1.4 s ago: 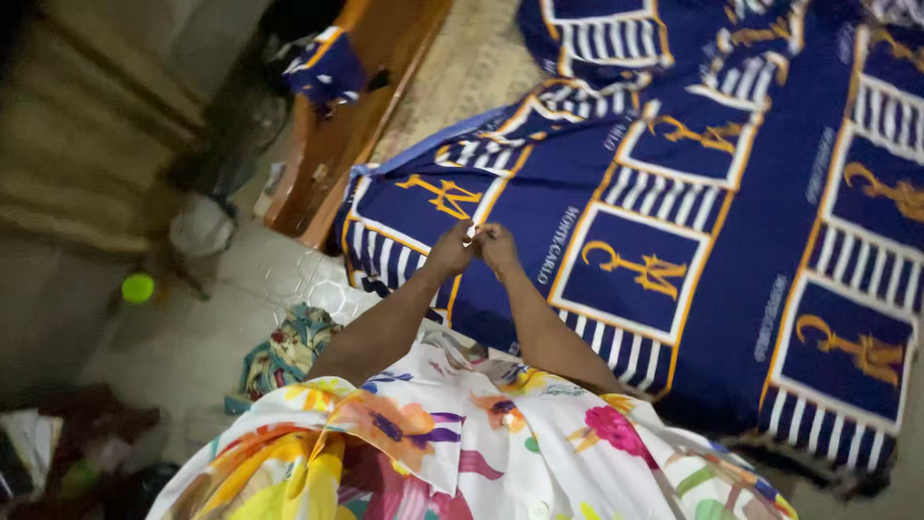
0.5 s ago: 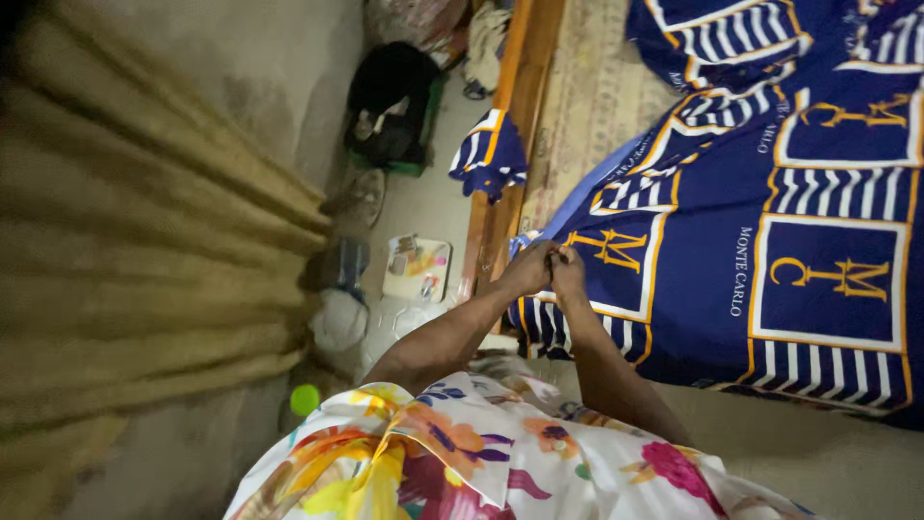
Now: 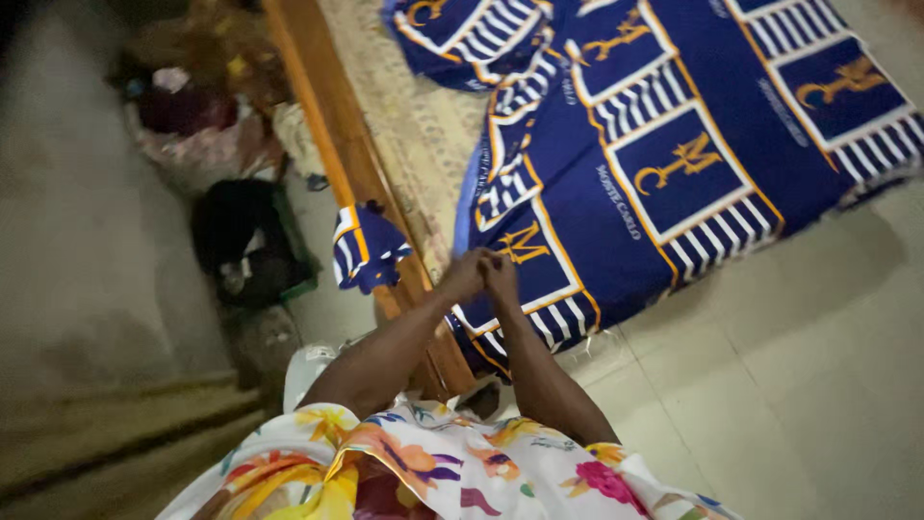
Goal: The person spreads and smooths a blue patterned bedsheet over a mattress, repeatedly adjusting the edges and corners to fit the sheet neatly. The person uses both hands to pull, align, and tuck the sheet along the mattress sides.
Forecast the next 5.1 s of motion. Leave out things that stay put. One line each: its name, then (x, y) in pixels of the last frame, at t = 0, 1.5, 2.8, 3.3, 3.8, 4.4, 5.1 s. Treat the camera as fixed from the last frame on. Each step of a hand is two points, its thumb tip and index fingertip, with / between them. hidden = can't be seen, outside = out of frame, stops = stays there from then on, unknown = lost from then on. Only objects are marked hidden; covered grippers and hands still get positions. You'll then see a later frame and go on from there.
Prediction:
blue patterned bedsheet: (650, 130) (650, 130) (650, 130) (650, 130) (650, 130) (650, 130) outside
left hand: (490, 269)/(493, 259) (329, 136)/(345, 121) (295, 39)/(297, 15) outside (321, 10)/outside outside outside
right hand: (480, 255)/(484, 252) (337, 147)/(358, 144) (320, 59)/(343, 60) outside/(362, 2) (352, 9)/(371, 14) outside outside

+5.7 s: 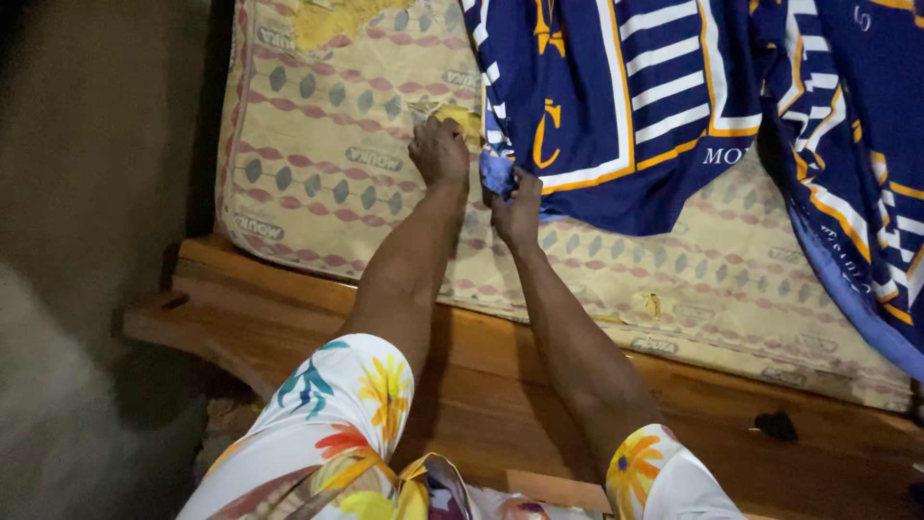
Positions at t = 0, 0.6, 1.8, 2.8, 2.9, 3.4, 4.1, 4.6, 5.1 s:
blue patterned bedsheet: (736, 94) (838, 44) (663, 77) (726, 64) (721, 70) (720, 124) (664, 170) (666, 171) (716, 144)
left hand: (461, 135)/(457, 129) (298, 176)/(288, 167) (358, 259)/(349, 220) (506, 227)/(511, 217) (502, 228)/(505, 220) (491, 264)/(492, 252) (564, 249)/(563, 247) (672, 331)/(654, 316) (607, 372)/(597, 364)
right hand: (501, 194)/(516, 168) (474, 208)/(479, 191) (381, 285)/(382, 268) (589, 247)/(591, 243) (583, 253)/(585, 250) (551, 285)/(551, 281) (650, 310)/(651, 301) (682, 346)/(677, 338) (663, 351)/(662, 340)

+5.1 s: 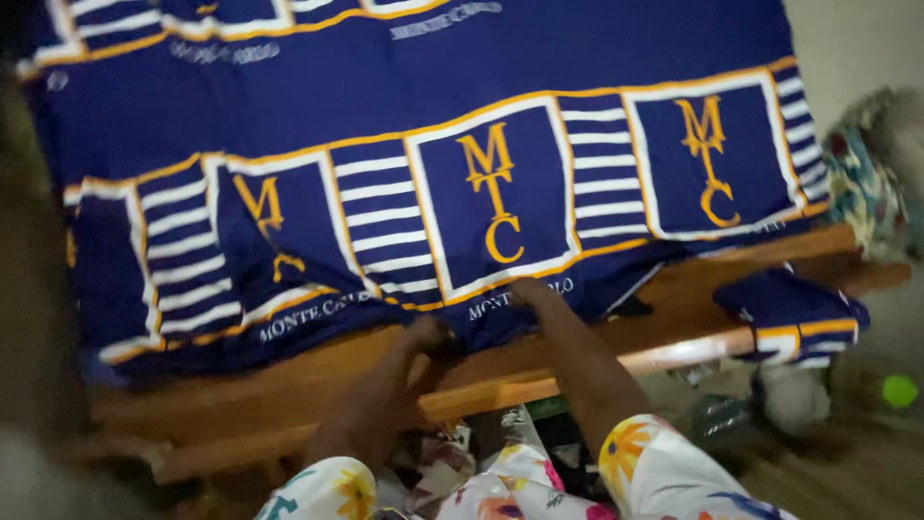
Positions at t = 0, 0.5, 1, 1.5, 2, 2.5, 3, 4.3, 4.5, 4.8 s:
blue patterned bedsheet: (433, 130) (368, 115) (337, 77) (335, 85) (332, 77) (355, 85) (371, 80) outside stops
left hand: (455, 330)/(451, 329) (269, 272)/(238, 250) (207, 299)/(203, 287) (113, 308)/(97, 313) (76, 328)/(53, 334) (107, 338)/(63, 336) (146, 319)/(131, 321) (437, 280)/(430, 251) (538, 309)/(542, 281) (650, 341)/(658, 317)
right hand: (499, 294)/(500, 287) (283, 273)/(282, 239) (288, 279)/(288, 273) (250, 302)/(257, 289) (235, 264)/(239, 244) (331, 245)/(347, 233) (388, 264)/(402, 244) (433, 249)/(447, 231) (528, 259)/(542, 242) (650, 300)/(661, 289)

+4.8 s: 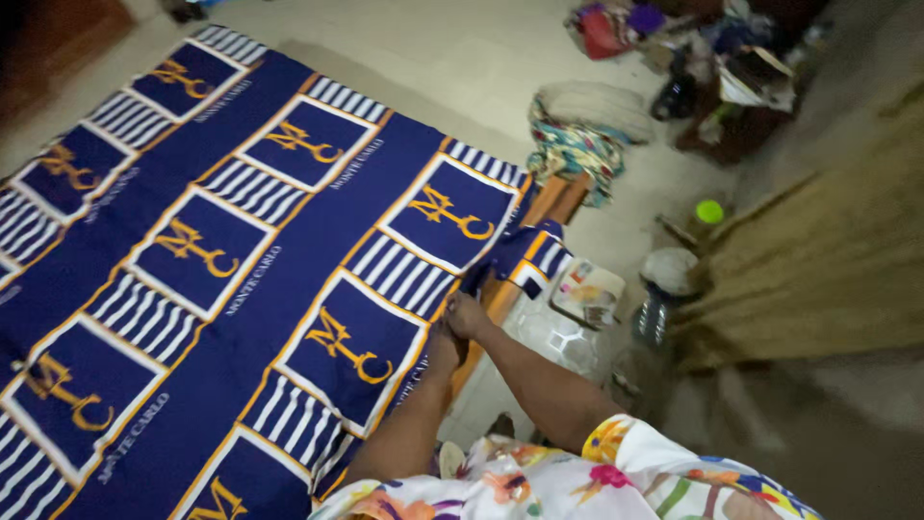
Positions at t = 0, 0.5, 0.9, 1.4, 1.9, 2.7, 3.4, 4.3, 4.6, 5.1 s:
left hand: (463, 330)/(457, 315) (475, 320)/(464, 315) (482, 265)/(478, 265) (521, 197)/(517, 194) (546, 139)/(542, 140) (569, 72)/(564, 76) (459, 75)/(447, 82) (417, 84)/(417, 100) (426, 91)/(435, 105) (485, 82)/(504, 88)
right hand: (440, 312)/(442, 301) (468, 298)/(472, 288) (501, 255)/(501, 249) (513, 165)/(511, 161) (539, 119)/(536, 119) (568, 69)/(559, 69) (451, 49)/(439, 47) (392, 67)/(376, 78) (391, 75)/(379, 89) (435, 86)/(430, 102)

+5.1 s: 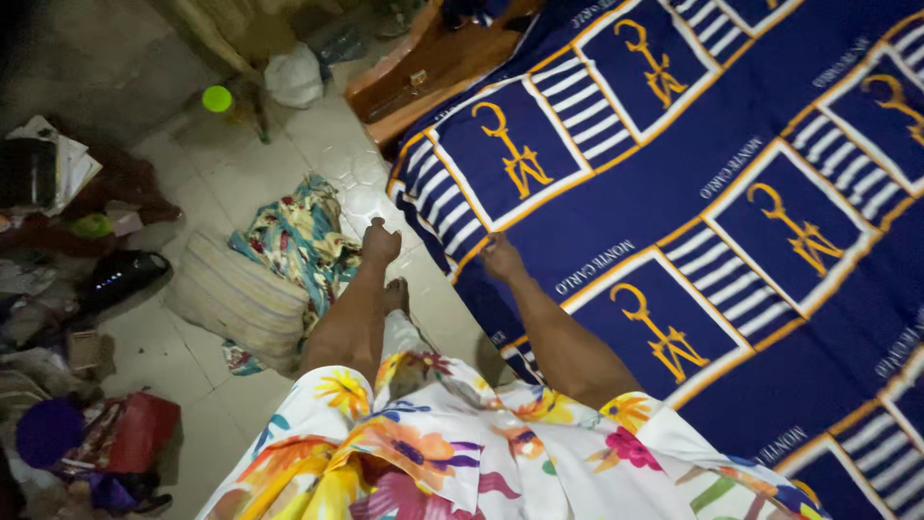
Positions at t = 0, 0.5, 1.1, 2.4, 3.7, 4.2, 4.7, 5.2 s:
blue patterned bedsheet: (722, 231) (622, 177) (573, 184) (710, 282) stops
left hand: (405, 227)/(383, 214) (407, 159)/(390, 150) (360, 135)/(352, 127) (461, 202)/(446, 179) outside outside outside outside
right hand: (477, 244)/(492, 227) (432, 193)/(443, 177) (426, 182)/(430, 182) (509, 237)/(523, 227) outside outside outside outside

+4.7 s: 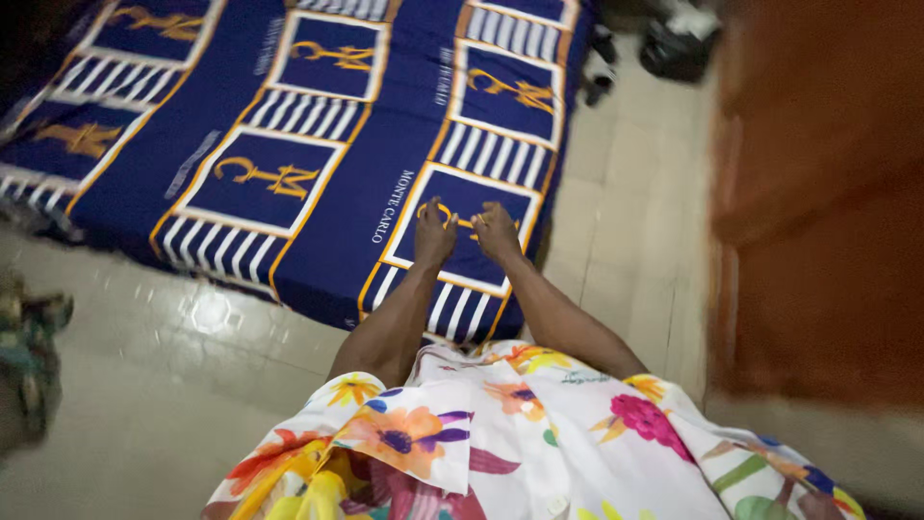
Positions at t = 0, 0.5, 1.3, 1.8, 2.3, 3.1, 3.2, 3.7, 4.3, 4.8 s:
blue patterned bedsheet: (318, 137) (318, 137) (318, 137) (483, 158) (497, 207) (510, 208) (509, 210) (520, 226) (516, 233) (502, 226)
left hand: (454, 218)/(433, 199) (483, 312)/(456, 319) (486, 339)/(456, 347) (504, 334)/(482, 342) (460, 350)/(456, 356) (492, 353)/(483, 347) (489, 358)/(479, 356) (488, 349)/(477, 365) (491, 297)/(478, 292) (493, 275)/(472, 271)
right hand: (471, 220)/(483, 208) (498, 279)/(494, 264) (499, 309)/(488, 282) (518, 307)/(505, 294) (500, 317)/(499, 311) (519, 340)/(508, 329) (521, 338)/(513, 331) (512, 316)/(503, 312) (486, 292)/(476, 272) (492, 246)/(486, 226)

